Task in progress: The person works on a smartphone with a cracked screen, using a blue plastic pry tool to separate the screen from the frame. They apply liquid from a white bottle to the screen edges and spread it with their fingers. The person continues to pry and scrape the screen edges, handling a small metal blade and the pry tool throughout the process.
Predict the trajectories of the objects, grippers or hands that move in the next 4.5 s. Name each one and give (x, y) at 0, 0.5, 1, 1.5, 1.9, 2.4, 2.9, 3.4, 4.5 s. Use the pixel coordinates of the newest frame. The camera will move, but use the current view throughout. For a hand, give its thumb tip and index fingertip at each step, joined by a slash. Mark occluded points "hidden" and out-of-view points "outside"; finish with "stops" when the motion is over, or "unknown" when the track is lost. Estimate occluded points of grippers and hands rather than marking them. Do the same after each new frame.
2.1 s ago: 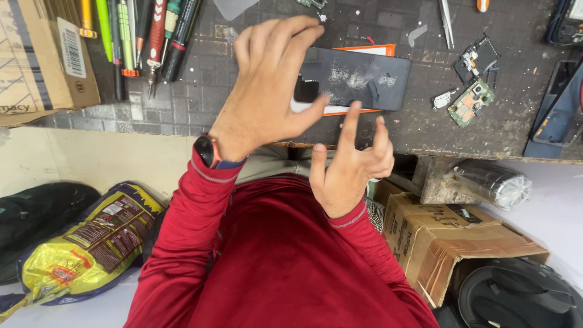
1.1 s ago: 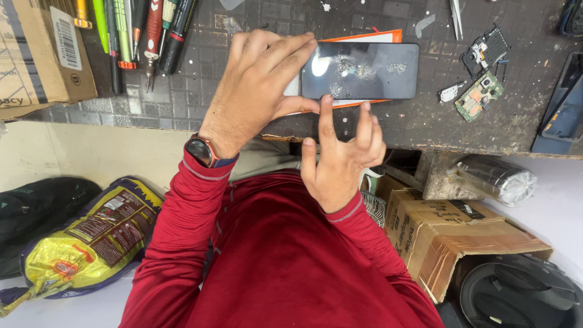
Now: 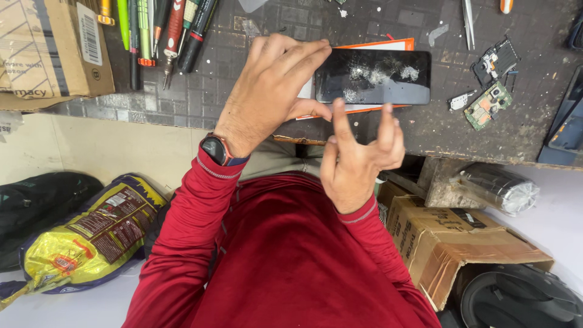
black smartphone with cracked screen: (373, 77) (372, 77) (369, 80) (377, 92) (372, 88) (358, 107) (363, 106) (357, 102) (326, 110)
left hand: (330, 117)/(324, 46) (332, 121)/(323, 44) (332, 119)/(314, 46) (344, 143)/(314, 52) (342, 137)/(312, 60) (331, 138)/(323, 61) (328, 135)/(327, 61) (364, 146)/(334, 58) (302, 112)/(339, 56)
right hand: (336, 139)/(340, 105) (334, 138)/(349, 103) (376, 114)/(397, 93) (412, 110)/(401, 114) (367, 132)/(363, 113) (358, 131)/(364, 127) (367, 141)/(340, 129) (355, 145)/(331, 133) (324, 214)/(350, 149)

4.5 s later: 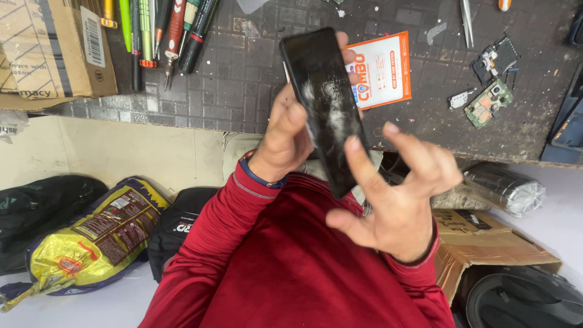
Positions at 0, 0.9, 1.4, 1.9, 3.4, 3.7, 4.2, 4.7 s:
black smartphone with cracked screen: (324, 108) (349, 141) (347, 150) (349, 150) (323, 86) (318, 84) (323, 96) (332, 103)
blue pry tool with metal blade: hidden hidden hidden hidden hidden (564, 103) (507, 208) (480, 206)
left hand: (300, 109)/(337, 55) (331, 118)/(368, 118) (331, 124)/(374, 131) (302, 97)/(363, 116) (266, 51)/(344, 39) (256, 62)/(338, 40) (255, 80)/(339, 54) (270, 80)/(355, 61)
right hand: (323, 212)/(348, 146) (344, 212)/(326, 143) (361, 197)/(345, 124) (418, 120)/(414, 117) outside (520, 84)/(517, 91) (435, 166)/(450, 157) (433, 157)/(448, 142)

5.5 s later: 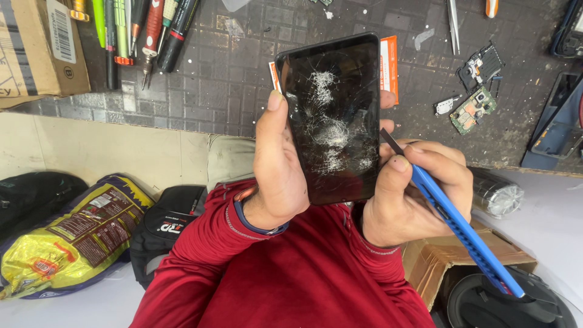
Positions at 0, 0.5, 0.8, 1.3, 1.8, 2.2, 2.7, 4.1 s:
black smartphone with cracked screen: (332, 120) (329, 115) (328, 119) (329, 122) (318, 116) (309, 115) (305, 114) (299, 121)
blue pry tool with metal blade: (457, 221) (435, 225) (433, 231) (425, 243) (423, 256) (419, 262) (424, 255) (457, 245)
left hand: (271, 88)/(359, 84) (268, 85)/(356, 85) (267, 90)/(355, 90) (264, 91)/(351, 85) (252, 90)/(344, 78) (243, 96)/(332, 71) (236, 99)/(334, 86) (225, 105)/(328, 87)
right hand: (399, 151)/(421, 151) (393, 138)/(401, 134) (394, 140)/(401, 136) (393, 151)/(399, 151) (387, 173)/(396, 172) (388, 184)/(398, 185) (386, 175)/(395, 176) (384, 183)/(386, 189)

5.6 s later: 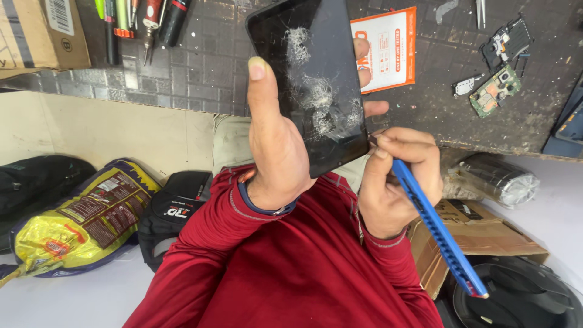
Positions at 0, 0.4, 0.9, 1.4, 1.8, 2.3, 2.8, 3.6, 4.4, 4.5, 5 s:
black smartphone with cracked screen: (312, 82) (311, 85) (313, 89) (312, 77) (363, 81) (368, 151) (360, 64) (379, 43) (347, 66) stops
blue pry tool with metal blade: (433, 221) (459, 202) (393, 241) (463, 183) (493, 164) (494, 123) (541, 117) (466, 108) (397, 105) (397, 104) (405, 71)
left hand: (249, 66)/(334, 49) (246, 67)/(337, 46) (250, 69)/(342, 60) (249, 69)/(311, 38) (303, 94)/(340, 62) (373, 141)/(383, 117) (355, 50)/(373, 33) (369, 26)/outside (352, 101)/(366, 19) (351, 102)/(365, 21) (349, 102)/(362, 29)
right hand: (383, 142)/(388, 143) (384, 144)/(389, 149) (382, 147)/(383, 151) (398, 138)/(403, 136) (453, 93)/(459, 89) (461, 38)/(468, 39) (478, 49)/(484, 49) (512, 70)/(531, 57) (396, 61)/(401, 48) (397, 58)/(402, 43) (394, 46)/(398, 35)

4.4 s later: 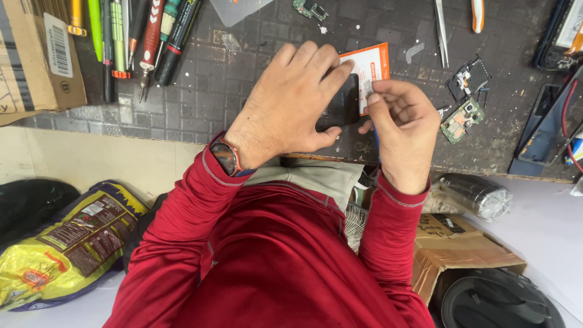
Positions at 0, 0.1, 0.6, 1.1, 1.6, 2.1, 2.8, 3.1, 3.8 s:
blue pry tool with metal blade: (376, 135) (376, 135) (381, 106) (376, 106) (372, 108) (369, 110) (370, 105) (369, 110) (375, 106)
left hand: (336, 132)/(344, 63) (335, 133)/(344, 65) (333, 133)/(342, 71) stops
right hand: (373, 97)/(377, 85) (374, 94)/(378, 81) (370, 84)/(374, 75) (366, 86)/(369, 76) (363, 92)/(365, 83) (362, 93)/(364, 87) (362, 85)/(364, 81) (361, 89)/(364, 86) (367, 91)/(366, 89)

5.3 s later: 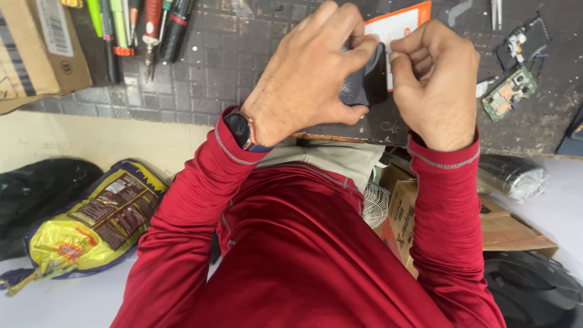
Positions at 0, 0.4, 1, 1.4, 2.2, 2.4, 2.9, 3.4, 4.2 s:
black smartphone with cracked screen: (359, 80) (361, 79) (349, 97) (305, 108) (330, 117) (342, 117) (344, 109) (339, 114) (343, 114)
blue pry tool with metal blade: hidden hidden (434, 103) (417, 110) (449, 133) (464, 128) (514, 76) (529, 79) (490, 107)
left hand: (358, 109)/(367, 50) (358, 108)/(373, 40) (379, 94)/(355, 0) (312, 55)/(328, 27) (357, 89)/(349, 51) (366, 92)/(370, 44) (365, 78)/(375, 44) (339, 60)/(374, 50) (308, 40)/(374, 58)
right hand: (403, 56)/(403, 57) (407, 54)/(410, 51) (498, 66)/(499, 43) (427, 83)/(472, 35) (435, 83)/(454, 70) (439, 88)/(451, 75) (439, 61)/(449, 47) (459, 58)/(475, 47) (417, 67)/(429, 64)

